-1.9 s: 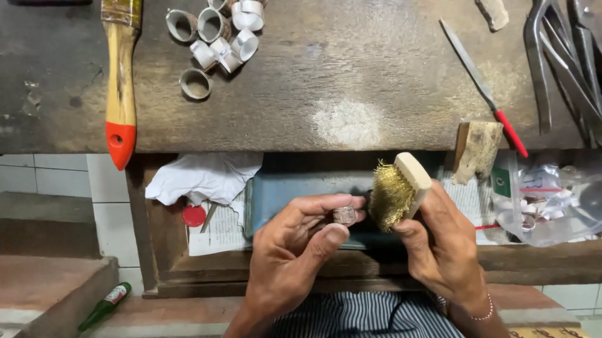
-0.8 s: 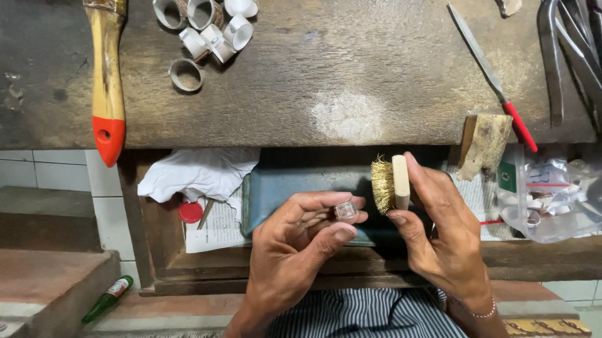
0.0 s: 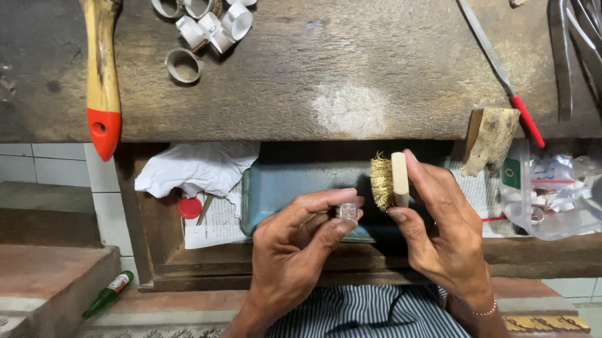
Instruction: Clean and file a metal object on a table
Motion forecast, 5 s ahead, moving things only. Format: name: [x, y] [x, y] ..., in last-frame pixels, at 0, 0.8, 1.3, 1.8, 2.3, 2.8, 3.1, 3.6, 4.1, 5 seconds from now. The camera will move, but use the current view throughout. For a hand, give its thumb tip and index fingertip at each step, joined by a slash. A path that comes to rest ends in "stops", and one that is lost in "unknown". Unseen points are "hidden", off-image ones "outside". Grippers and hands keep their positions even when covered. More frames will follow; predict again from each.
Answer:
patterned silver ring: [347, 212] [349, 216] [350, 219] [350, 234] [347, 220] [359, 234] [356, 221] [354, 212] [352, 214] [349, 218]
brass wire brush with wooden back: [390, 181] [362, 245] [390, 207] [403, 245] [381, 195] [413, 225] [399, 188] [400, 184] [349, 239] [388, 191]
left hand: [351, 223]/[351, 198] [341, 234]/[340, 195] [345, 225]/[351, 204] [346, 242]/[339, 191] [341, 223]/[352, 206] [346, 236]/[342, 198] [342, 224]/[353, 208] [349, 214]/[345, 204] [341, 232]/[342, 223] [354, 237]/[351, 227]
right hand: [398, 209]/[412, 158] [397, 237]/[380, 212] [410, 212]/[411, 176] [415, 254]/[421, 197] [401, 206]/[401, 167] [427, 230]/[430, 183] [401, 214]/[414, 169] [410, 213]/[420, 159] [380, 231]/[369, 205] [401, 206]/[408, 166]

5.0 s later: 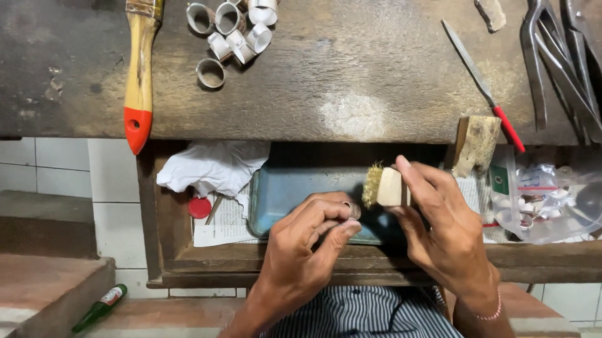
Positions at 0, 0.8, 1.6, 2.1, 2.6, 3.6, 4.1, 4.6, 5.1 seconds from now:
brass wire brush with wooden back: [386, 188] [358, 263] [373, 194] [382, 195] [356, 270] [385, 184] [362, 206] [354, 276] [387, 186]
left hand: [355, 227]/[353, 219] [341, 226]/[348, 223] [349, 230]/[347, 226] [350, 228]/[343, 214] [347, 230]/[353, 225] [354, 235]/[351, 202] [347, 230]/[335, 188] [346, 222]/[343, 179] [353, 225]/[356, 194]
right hand: [398, 202]/[403, 164] [379, 262]/[377, 231] [399, 198]/[390, 170] [396, 209]/[400, 170] [381, 249]/[369, 237] [394, 198]/[402, 162] [392, 205]/[378, 181] [379, 259]/[374, 245] [401, 200]/[408, 164]

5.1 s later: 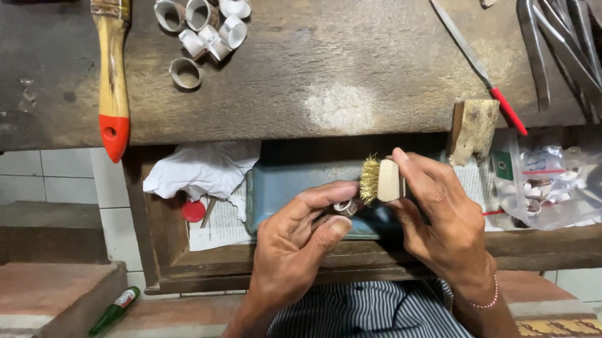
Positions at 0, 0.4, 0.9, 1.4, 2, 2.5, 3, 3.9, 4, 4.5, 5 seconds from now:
patterned silver ring: [345, 207] [347, 209] [348, 212] [351, 211] [341, 226] [331, 204] [331, 198] [334, 203] [334, 203] [338, 206] [346, 211]
brass wire brush with wooden back: [381, 181] [339, 260] [381, 224] [381, 189] [366, 190] [377, 190] [384, 180] [382, 180] [382, 180] [384, 180] [393, 179]
left hand: [346, 224]/[349, 192] [355, 236]/[347, 215] [340, 223]/[344, 215] [341, 222]/[344, 199] [340, 229]/[345, 206] [330, 207]/[338, 183] [319, 201]/[337, 176] [340, 223]/[338, 180] [342, 224]/[338, 179] [343, 226]/[339, 186] [350, 230]/[345, 190]
right hand: [397, 195]/[402, 157] [371, 241]/[353, 232] [400, 219]/[399, 189] [396, 203]/[401, 164] [402, 189]/[384, 165] [390, 204]/[397, 168] [391, 202]/[405, 161] [391, 202]/[400, 161] [390, 203]/[401, 162] [392, 202]/[402, 161] [404, 198]/[413, 158]

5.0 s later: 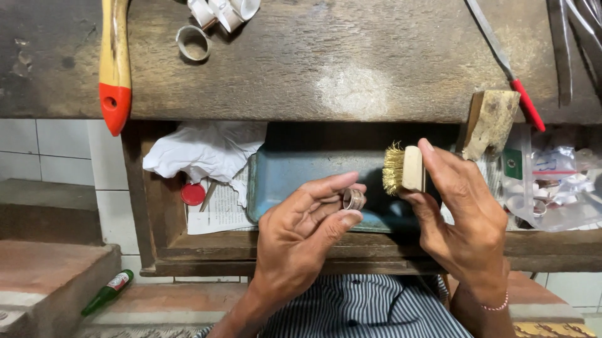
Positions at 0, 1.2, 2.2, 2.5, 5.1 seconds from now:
patterned silver ring: [354, 199] [365, 202] [357, 208] [354, 210] outside
brass wire brush with wooden back: [404, 169] [394, 171] [352, 225] [381, 190] [490, 171]
left hand: [357, 218]/[353, 177] [363, 216]/[368, 187] [349, 217]/[349, 196] [350, 220]/[347, 198] unknown
right hand: [413, 189]/[426, 148] [413, 188]/[425, 152] [372, 221]/[389, 185] [406, 201]/[404, 169] outside

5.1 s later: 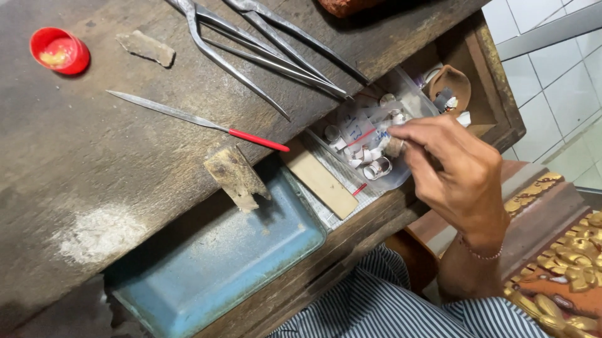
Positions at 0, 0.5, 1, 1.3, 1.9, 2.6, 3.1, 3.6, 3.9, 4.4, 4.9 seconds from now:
patterned silver ring: [394, 146] [251, 260] [241, 250] [234, 244] [231, 238] [231, 237] [225, 241] [222, 247] [225, 245] [208, 256] [203, 251]
metal file with red handle: [199, 121] [199, 121] [199, 121] [199, 121] [199, 121] [199, 121] [199, 121] [199, 121] [199, 121] [199, 121] [196, 135]
right hand: [409, 142]/[398, 132] [259, 240]/[251, 239] [249, 240]/[245, 229] [253, 239]/[249, 223] [252, 241]/[251, 219] [253, 237]/[252, 224] [246, 242]/[244, 230] [246, 242]/[241, 234] [247, 242]/[243, 232] [289, 257]/[289, 244] [237, 150]/[221, 143]

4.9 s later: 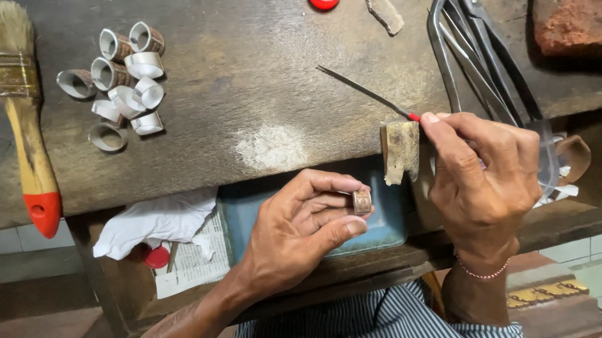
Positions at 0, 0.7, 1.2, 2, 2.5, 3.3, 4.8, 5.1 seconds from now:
patterned silver ring: [362, 202] [364, 199] [365, 199] [364, 198] [370, 207] [374, 206] [376, 208] [378, 210]
metal file with red handle: [386, 102] [522, 96] [551, 136] [540, 124] [534, 157] [515, 188] [419, 191] [426, 157]
left hand: [362, 228]/[356, 189] [365, 224]/[358, 190] [366, 224]/[358, 189] [365, 221]/[357, 187] [368, 226]/[366, 196] [368, 223]/[369, 191] [373, 229]/[376, 194] [379, 231]/[383, 199]
right hand: [445, 128]/[426, 117] [506, 144]/[505, 116] [515, 163]/[514, 147] [505, 180]/[522, 142] [485, 205]/[501, 178] [457, 218]/[450, 208] [432, 209]/[424, 193] [441, 193]/[444, 170]

